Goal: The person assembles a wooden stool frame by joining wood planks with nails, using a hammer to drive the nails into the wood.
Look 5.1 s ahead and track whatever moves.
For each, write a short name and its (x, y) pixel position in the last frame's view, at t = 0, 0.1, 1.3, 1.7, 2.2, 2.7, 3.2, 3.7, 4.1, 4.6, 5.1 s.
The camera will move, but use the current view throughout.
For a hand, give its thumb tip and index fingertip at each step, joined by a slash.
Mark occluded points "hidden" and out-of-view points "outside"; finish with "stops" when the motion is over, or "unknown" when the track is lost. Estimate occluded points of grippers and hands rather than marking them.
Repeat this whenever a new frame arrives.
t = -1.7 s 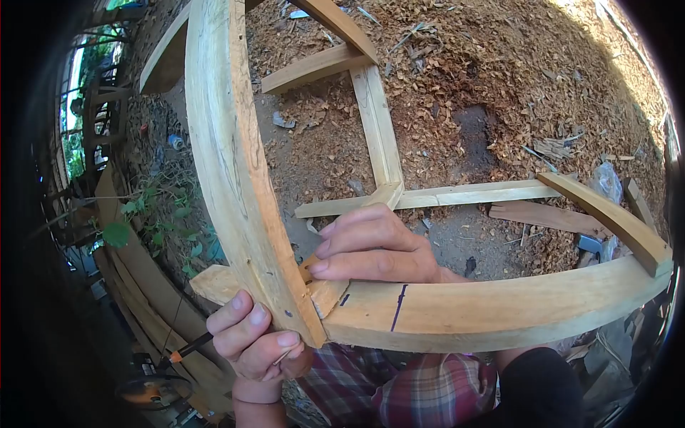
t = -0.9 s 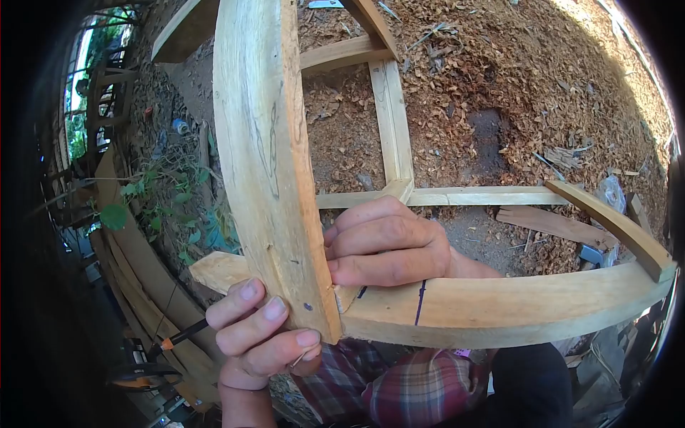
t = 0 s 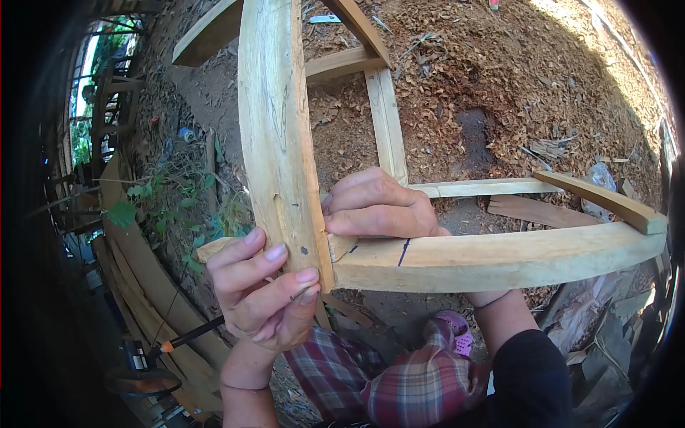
wooden stool frame: (316, 177) (317, 175) (319, 195) (306, 189) (310, 182) (303, 186) (304, 165) (301, 162) (297, 173) (303, 177) (276, 225)
small metal nail: (300, 291) (300, 291) (354, 312) hidden hidden hidden hidden hidden hidden hidden hidden
left hand: (320, 285)/(313, 279) (320, 284)/(312, 279) (357, 312)/(348, 315) outside (313, 319)/(245, 292) (320, 303)/(310, 242) (329, 304)/(319, 195) (300, 286)/(319, 198) (302, 283)/(320, 197) (298, 282)/(314, 198) (316, 319)/(326, 261)
right hand: (348, 263)/(326, 229) (349, 268)/(327, 230) (340, 281)/(328, 221) (339, 279)/(325, 216) (342, 281)/(327, 216) (341, 284)/(330, 223) (341, 284)/(331, 222) (340, 285)/(328, 222) (436, 355)/(443, 341) (488, 299)/(485, 287) (304, 4)/(341, 49)

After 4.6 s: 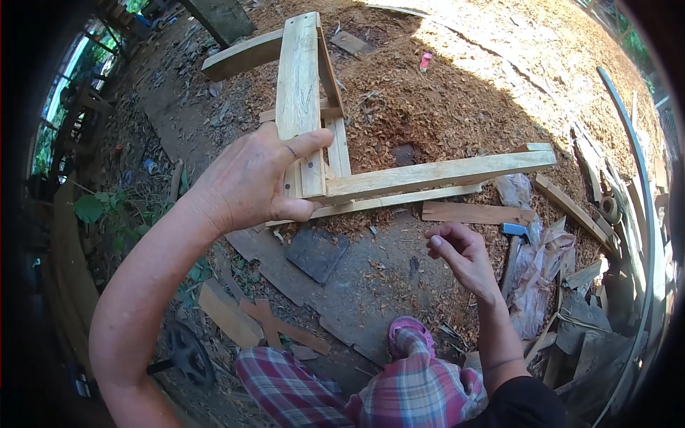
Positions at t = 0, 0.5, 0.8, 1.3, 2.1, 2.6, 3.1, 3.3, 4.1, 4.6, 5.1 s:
wooden stool frame: (319, 123) (302, 142) (298, 179) (283, 195) (302, 204) (306, 194) (306, 203) (304, 206) (302, 200) (305, 206) (300, 208)
left hand: (296, 204)/(319, 140) (306, 241)/(327, 169) (314, 281)/(332, 217) (292, 246)/(309, 236) (311, 262)/(315, 264) (320, 268)/(291, 256) (318, 260)/(295, 252) stops
right hand: (434, 243)/(430, 240) (332, 51)/(336, 79) (272, 96)/(278, 100) (245, 195)/(257, 163) (313, 257)/(307, 250) (318, 250)/(307, 244) (318, 245)/(310, 224) (321, 248)/(306, 232) (318, 272)/(312, 259) outside (324, 250)/(322, 246)

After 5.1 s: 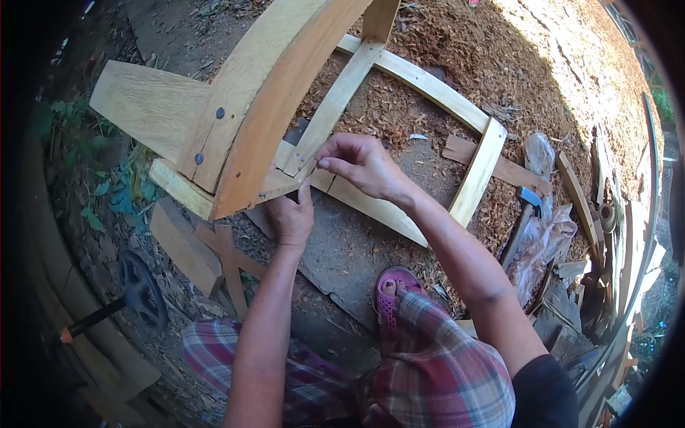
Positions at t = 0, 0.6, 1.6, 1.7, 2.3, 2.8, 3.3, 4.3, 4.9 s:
wooden stool frame: (294, 107) (289, 113) (291, 109) (291, 105) (294, 97) (302, 104) (295, 98) (290, 103) (288, 84)
small metal nail: (316, 162) (298, 172) (303, 165) (305, 164) hidden hidden hidden (308, 170) (307, 175)
left hand: (308, 179)/(278, 164) (310, 179)/(279, 163) (308, 177)/(281, 163) (307, 177)/(280, 164) (307, 191)/(269, 161) (300, 180)/(269, 162) (272, 178)/(264, 154) (299, 173)/(301, 168) (297, 173)/(299, 169)
right hand: (322, 164)/(320, 159) (306, 172)/(304, 165) (313, 167)/(312, 159) (314, 164)/(310, 158) (312, 177)/(312, 171) (303, 187)/(301, 179) (304, 180)/(305, 177) (315, 173)/(319, 160) (514, 228)/(529, 231)

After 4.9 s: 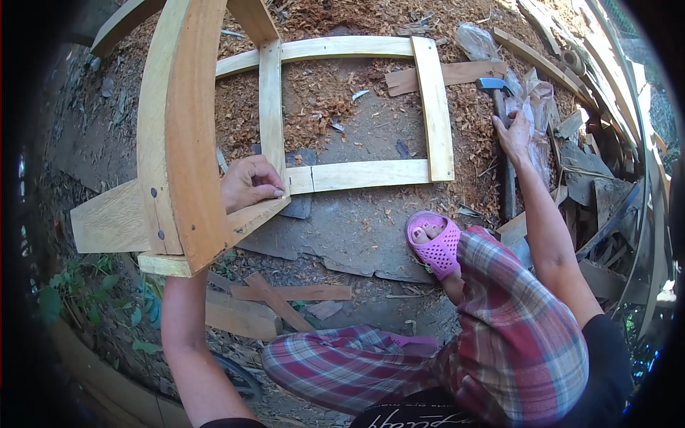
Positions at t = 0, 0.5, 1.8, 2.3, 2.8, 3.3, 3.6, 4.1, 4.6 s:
wooden stool frame: (219, 128) (223, 123) (247, 152) (247, 156) (253, 163) (254, 161) (245, 164) (235, 155) (232, 150)
claw hammer with blue head: (505, 134) (499, 138) (321, 191) (315, 187) (313, 195) (313, 196) (320, 195) (343, 188) (358, 169)
small metal nail: (286, 189) (287, 186) hidden hidden hidden hidden hidden (286, 181) (233, 171)
left hand: (276, 194)/(276, 190) (278, 192)/(275, 187) (277, 194)/(273, 184) (287, 165)/(284, 151) (284, 196)/(282, 177) (281, 197)/(276, 178) (281, 197)/(269, 187) (276, 195)/(276, 188) (278, 219)/(239, 206)
right hand: (495, 119)/(510, 113) (489, 119)/(485, 118) (310, 201)/(303, 175) (302, 195)/(297, 172) (309, 200)/(303, 177) (305, 205)/(293, 176) (307, 206)/(300, 183) (324, 194)/(321, 171) (330, 168)/(335, 153)

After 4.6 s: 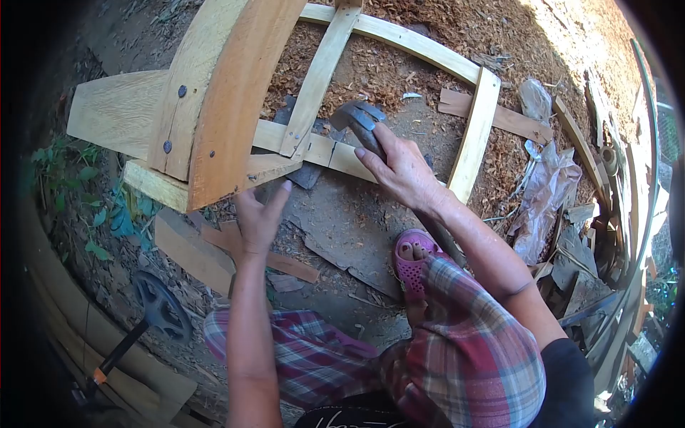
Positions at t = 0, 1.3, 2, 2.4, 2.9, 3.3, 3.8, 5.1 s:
wooden stool frame: (268, 91) (301, 69) (278, 80) (277, 77) (278, 74) (278, 74) (278, 74) (250, 53)
claw hammer with blue head: (391, 166) (405, 162) (363, 172) stops
left hand: (283, 179)/(250, 150) (303, 144)/(262, 132) (263, 134)/(231, 116) (269, 131)/(233, 114) (227, 135)/(224, 119) (229, 113)/(242, 110) (250, 132)/(241, 121) (208, 99)/(191, 94)
right hand: (360, 152)/(370, 140) (372, 150)/(379, 135) (327, 150)/(342, 137) (328, 151)/(338, 135) (329, 149)/(339, 134) (329, 150)/(338, 133) (329, 151)/(334, 128) (329, 150)/(331, 125)

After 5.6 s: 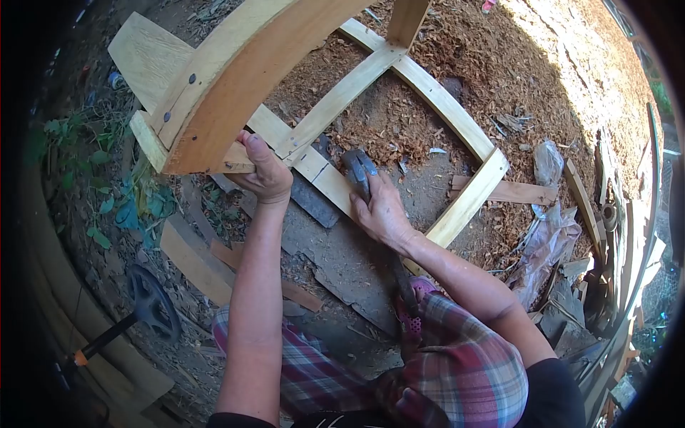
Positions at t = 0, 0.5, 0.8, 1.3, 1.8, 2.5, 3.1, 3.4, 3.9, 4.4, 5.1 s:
wooden stool frame: (294, 91) (294, 101) (288, 94) (281, 90) (293, 93) (286, 79) (286, 83) stops
claw hammer with blue head: (380, 214) (382, 193) (371, 138) (351, 119) (347, 118) (344, 136) (345, 201) (343, 202) (337, 199) (349, 184) (350, 191)
left hand: (248, 134)/(238, 132) (258, 139)/(247, 134) (257, 139)/(245, 133) (244, 176)/(228, 121) (238, 152)/(247, 141) (232, 145)/(242, 138) (252, 140)/(251, 137) (253, 138)/(249, 136) (256, 138)/(241, 121) (248, 140)/(243, 127) (246, 141)/(248, 130)
right hand: (358, 197)/(362, 173) (349, 152)/(361, 149) (321, 93)/(333, 94) (328, 103)/(333, 95) (324, 103)/(334, 96) (301, 117)/(312, 97) (307, 191)/(315, 174) (302, 189)/(305, 164) (297, 187)/(302, 165) (309, 148)/(319, 153) (291, 163)/(288, 160)

